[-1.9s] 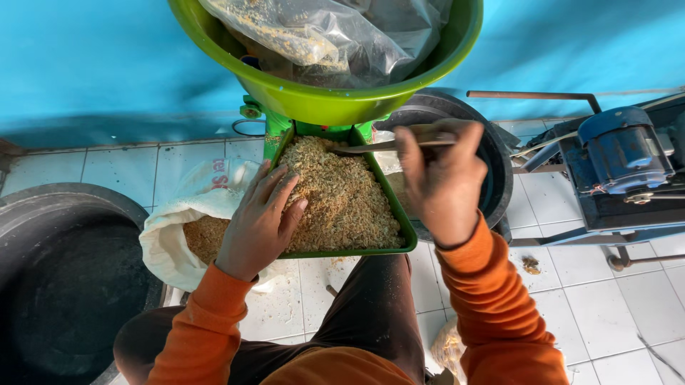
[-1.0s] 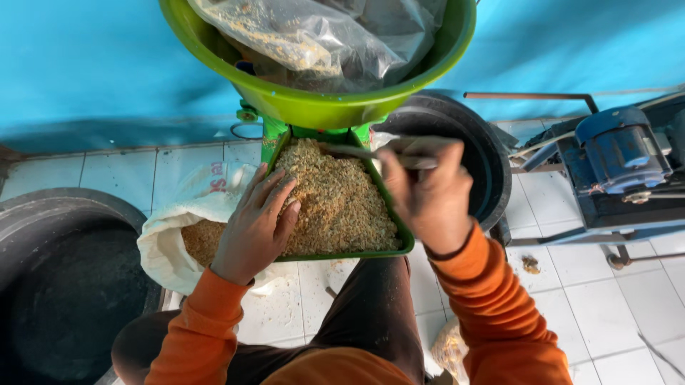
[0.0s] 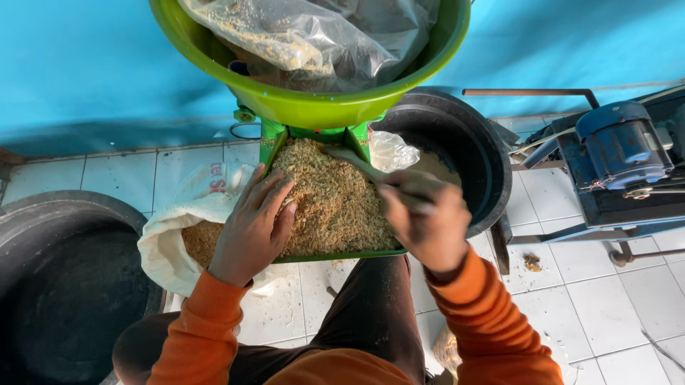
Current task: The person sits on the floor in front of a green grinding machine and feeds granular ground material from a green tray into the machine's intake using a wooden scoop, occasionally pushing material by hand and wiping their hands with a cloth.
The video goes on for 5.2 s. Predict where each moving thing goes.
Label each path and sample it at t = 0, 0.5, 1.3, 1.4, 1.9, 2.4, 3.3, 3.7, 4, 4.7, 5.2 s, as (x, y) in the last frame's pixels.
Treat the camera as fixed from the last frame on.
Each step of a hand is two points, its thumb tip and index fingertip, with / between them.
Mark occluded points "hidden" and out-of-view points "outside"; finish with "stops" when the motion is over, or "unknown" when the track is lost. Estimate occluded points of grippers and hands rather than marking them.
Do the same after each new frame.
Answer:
wooden spatula: (372, 174) (388, 180) (371, 169) (374, 171) (365, 165) (374, 169) (389, 167) (405, 172) (404, 166) (371, 161) (367, 159)
left hand: (292, 209)/(290, 182) (294, 205)/(292, 179) (298, 187)/(293, 161) (298, 181)/(292, 156) (304, 208)/(297, 176) (288, 197)/(285, 174) (341, 104)/(344, 97) (337, 112)/(344, 107) (293, 149)/(295, 143) (264, 325)/(263, 323) (307, 308)/(319, 291)
right hand: (385, 187)/(419, 182) (403, 191)/(435, 185) (381, 183)/(412, 180) (386, 185)/(413, 179) (376, 193)/(403, 185) (389, 182)/(417, 177) (406, 187)/(438, 182) (430, 192)/(462, 189) (426, 177)/(457, 173) (383, 178)/(410, 171) (380, 179)/(401, 174)

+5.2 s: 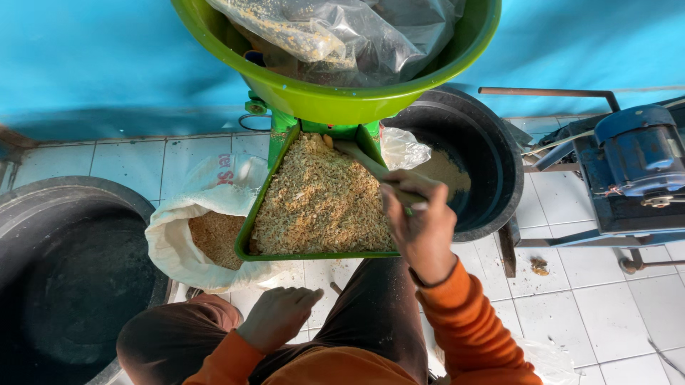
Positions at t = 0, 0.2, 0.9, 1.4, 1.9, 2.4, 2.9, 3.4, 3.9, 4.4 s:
wooden spatula: (377, 170) (384, 181) (378, 173) (434, 171) (390, 165) (381, 162) (382, 160) (379, 159) (365, 168) (410, 168)
left hand: (308, 308)/(321, 292) (312, 288)/(322, 264) (310, 197)/(306, 186) (323, 210)/(313, 188) (323, 208)/(312, 185) (319, 204)/(307, 184) (317, 205)/(307, 186) stops
right hand: (388, 191)/(409, 187) (404, 206)/(431, 203) (390, 191)/(414, 189) (476, 160)/(515, 160) (411, 180)/(446, 174) (402, 171)/(433, 168) (408, 169)/(441, 166) (393, 167)/(421, 163) (383, 197)/(402, 192) (454, 177)/(489, 170)

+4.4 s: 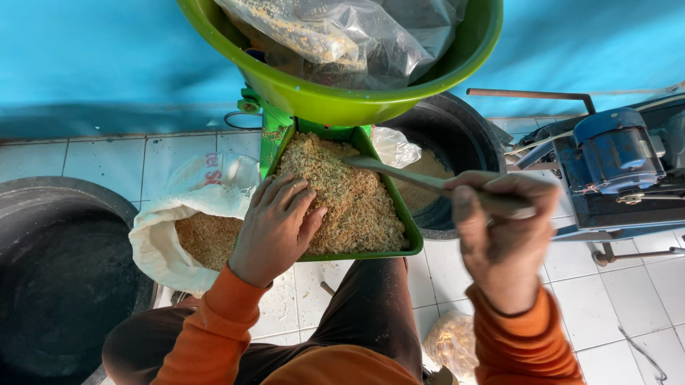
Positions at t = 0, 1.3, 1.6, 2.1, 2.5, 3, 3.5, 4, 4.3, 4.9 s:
wooden spatula: (422, 181) (395, 190) (390, 185) (392, 184) (390, 189) (383, 179) (386, 181) (375, 183) (385, 185) (414, 190)
right hand: (464, 191)/(497, 185) (415, 210)/(445, 206) (406, 208)/(437, 204) (407, 199)/(439, 196) (407, 204)/(435, 202) (414, 197)/(435, 203) (406, 194)/(435, 199) (391, 213)/(408, 211) (420, 215)/(439, 216) (450, 198)/(474, 202)

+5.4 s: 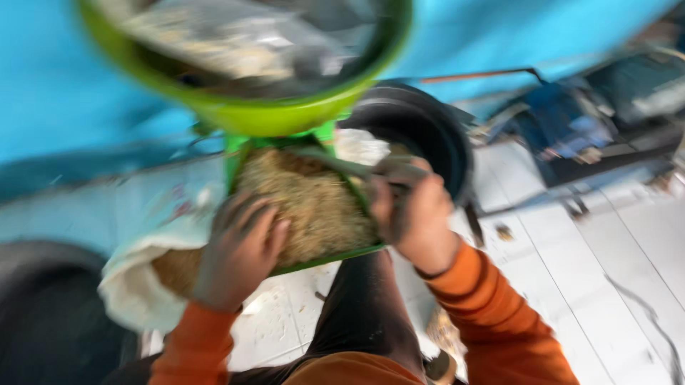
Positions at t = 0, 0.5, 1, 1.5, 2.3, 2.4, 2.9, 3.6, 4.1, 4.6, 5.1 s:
wooden spatula: (351, 168) (362, 146) (377, 117) (356, 123) (341, 90) (330, 88) (326, 102) (331, 119) (345, 99) (325, 112) (353, 96)
left hand: (284, 222)/(273, 208) (288, 165)/(283, 150) (471, 363)/(505, 344) (289, 189)/(285, 165) (280, 176)/(263, 145) (279, 175)/(262, 143) (280, 175)/(262, 141) (276, 173)/(257, 141) (268, 169)/(252, 141) (263, 166)/(250, 139) (259, 166)/(247, 140)
right hand: (378, 180)/(401, 171) (338, 133)/(366, 108) (384, 125)/(431, 80) (371, 125)/(404, 119) (373, 100)/(409, 94) (359, 84)/(392, 73) (350, 114)/(382, 102) (356, 138)/(383, 132) (386, 99)/(419, 87) (356, 130)/(382, 126) (410, 96)/(444, 90)

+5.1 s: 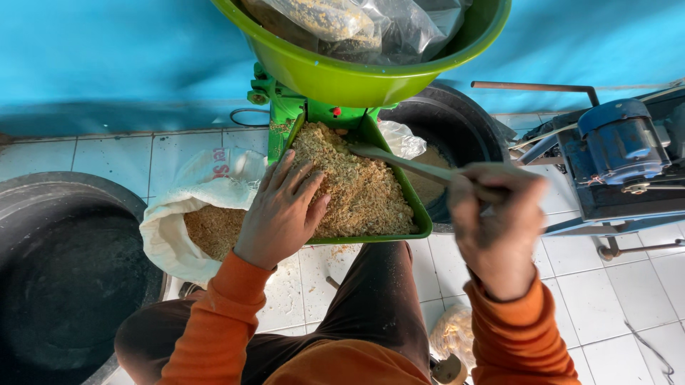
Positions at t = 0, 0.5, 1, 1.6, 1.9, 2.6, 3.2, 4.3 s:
wooden spatula: (418, 168) (390, 172) (444, 177) (420, 169) (417, 158) (389, 168) (384, 165) (397, 172)
right hand: (463, 176)/(491, 180) (414, 192)/(438, 194) (503, 185)/(544, 191) (454, 185)/(487, 192) (439, 153)/(473, 153) (415, 195)/(440, 196) (406, 199)/(431, 198) (430, 202)/(456, 203)

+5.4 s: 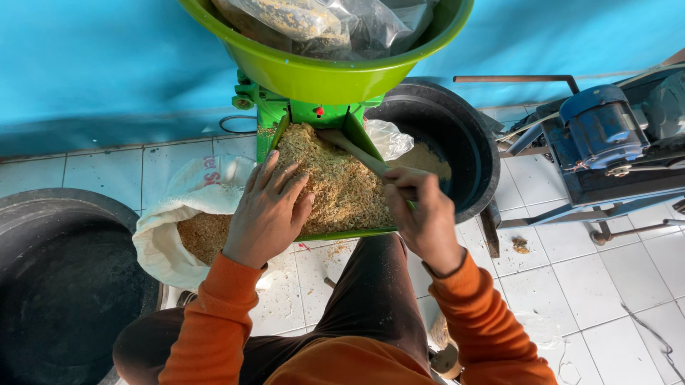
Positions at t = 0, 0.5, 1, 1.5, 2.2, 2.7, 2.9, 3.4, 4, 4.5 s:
wooden spatula: (368, 160) (365, 161) (388, 150) (368, 160) (410, 166) (446, 168) (422, 158) (405, 154) (392, 150) (398, 156)
left hand: (309, 197)/(303, 178) (309, 197)/(301, 177) (310, 195)/(302, 175) (308, 192)/(302, 173) (293, 142)/(290, 150) (319, 120)/(319, 120) (317, 127)/(315, 123) (313, 123)/(314, 114) (315, 124)/(313, 117) (314, 135)/(309, 136)
right hand: (396, 188)/(411, 184) (390, 189)/(403, 182) (417, 157)/(436, 152) (391, 189)/(406, 187) (459, 191)/(479, 190) (495, 196)/(518, 194) (453, 178)/(471, 176) (427, 180)/(446, 174) (414, 183)/(427, 175) (425, 183)/(441, 178)

